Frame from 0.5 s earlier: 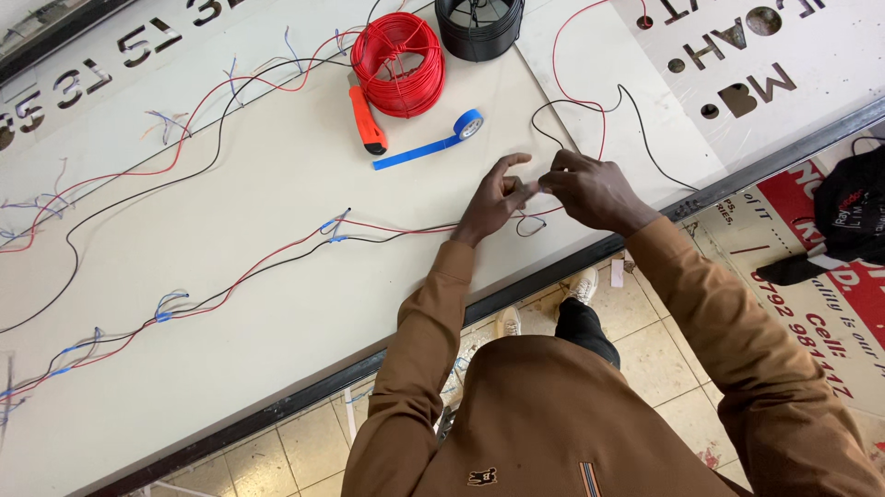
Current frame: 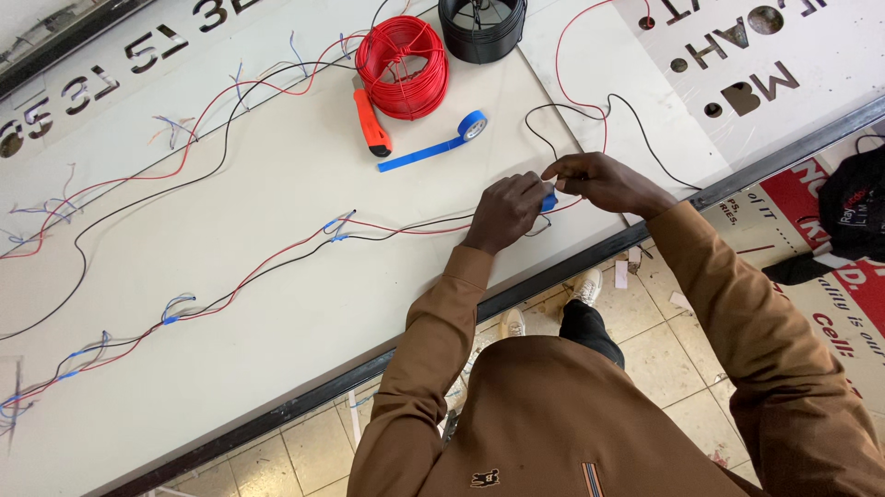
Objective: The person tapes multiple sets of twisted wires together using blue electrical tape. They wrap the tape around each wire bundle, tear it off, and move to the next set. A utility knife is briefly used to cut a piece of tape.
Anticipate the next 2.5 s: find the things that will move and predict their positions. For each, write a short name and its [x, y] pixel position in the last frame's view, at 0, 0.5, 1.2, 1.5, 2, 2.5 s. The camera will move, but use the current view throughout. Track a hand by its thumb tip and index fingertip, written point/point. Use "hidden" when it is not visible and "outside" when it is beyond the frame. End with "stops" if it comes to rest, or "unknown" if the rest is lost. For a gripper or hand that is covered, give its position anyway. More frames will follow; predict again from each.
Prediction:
piece of blue electrical tape: [549, 200] [527, 179] [541, 197] [536, 186] [529, 186] [533, 197]
twisted red and black wires: [548, 185] [531, 190] [542, 184] [532, 190] [525, 192] [536, 191]
left hand: [542, 193]/[551, 191] [530, 180]/[538, 186] [535, 192]/[547, 181] [525, 178]/[531, 189] [520, 191]/[527, 168] [522, 196]/[536, 191]
right hand: [557, 183]/[543, 182] [540, 197]/[538, 191] [553, 190]/[543, 196] [541, 188]/[539, 192] [536, 186]/[542, 190] [544, 196]/[540, 185]

